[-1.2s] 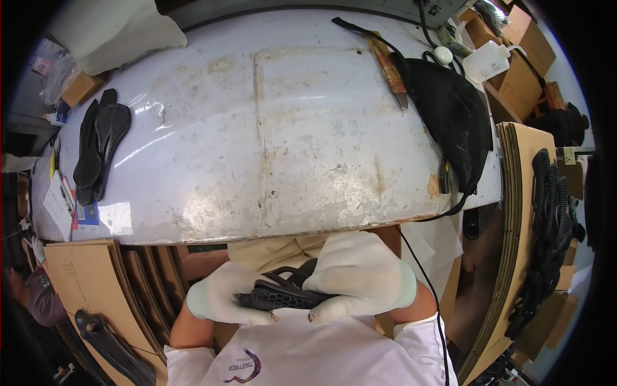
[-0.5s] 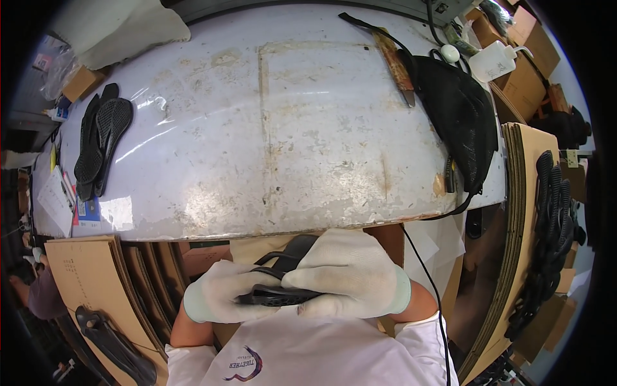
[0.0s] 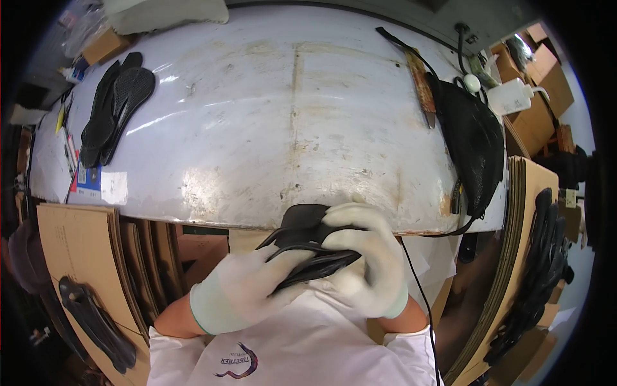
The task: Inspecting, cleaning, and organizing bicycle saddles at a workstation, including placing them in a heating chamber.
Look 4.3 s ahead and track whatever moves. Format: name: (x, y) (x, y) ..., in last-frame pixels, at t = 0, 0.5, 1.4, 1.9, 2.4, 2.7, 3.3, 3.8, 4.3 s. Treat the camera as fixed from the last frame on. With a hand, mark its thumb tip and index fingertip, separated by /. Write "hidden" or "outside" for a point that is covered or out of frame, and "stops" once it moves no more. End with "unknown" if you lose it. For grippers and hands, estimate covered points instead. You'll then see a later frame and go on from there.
black honeycomb bicycle saddle: (307, 247) (314, 242) (312, 245) (310, 244) (308, 245) (313, 245) (317, 244) (307, 266) (304, 291)
left hand: (305, 290)/(308, 254) (312, 291)/(321, 254) (317, 294)/(316, 263) (316, 296)/(314, 261) (312, 293)/(314, 260) (303, 286)/(312, 257) (315, 285)/(314, 256) (282, 294)/(304, 281) (307, 312)/(307, 277)
right hand: (318, 280)/(330, 246) (321, 271)/(343, 231) (337, 276)/(339, 260) (316, 274)/(334, 257) (312, 288)/(331, 255) (325, 290)/(337, 264) (317, 280)/(331, 242) (379, 280)/(334, 241) (318, 297)/(325, 281)

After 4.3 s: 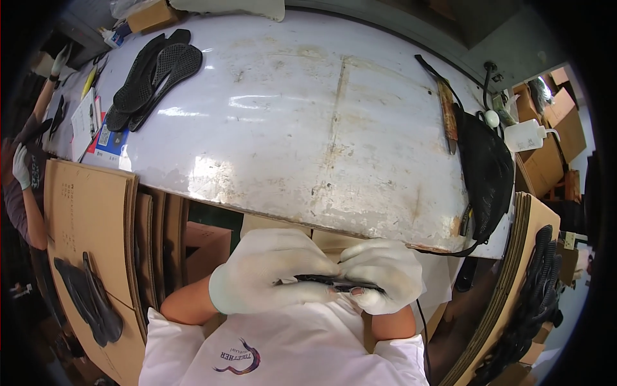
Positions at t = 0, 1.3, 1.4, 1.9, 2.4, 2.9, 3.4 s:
black honeycomb bicycle saddle: (326, 283) (332, 278) (331, 277) (326, 275) (326, 277) (325, 275) (349, 261)
left hand: (324, 304)/(332, 268) (328, 290)/(331, 245) (329, 290)/(332, 248) (318, 285)/(321, 246) (334, 292)/(323, 264) (320, 266)/(308, 260) (323, 291)/(328, 259)
right hand: (338, 290)/(347, 275) (348, 281)/(352, 248) (346, 281)/(350, 252) (341, 283)/(349, 245) (351, 259)/(345, 258) (332, 281)/(341, 263) (413, 233)/(349, 228)

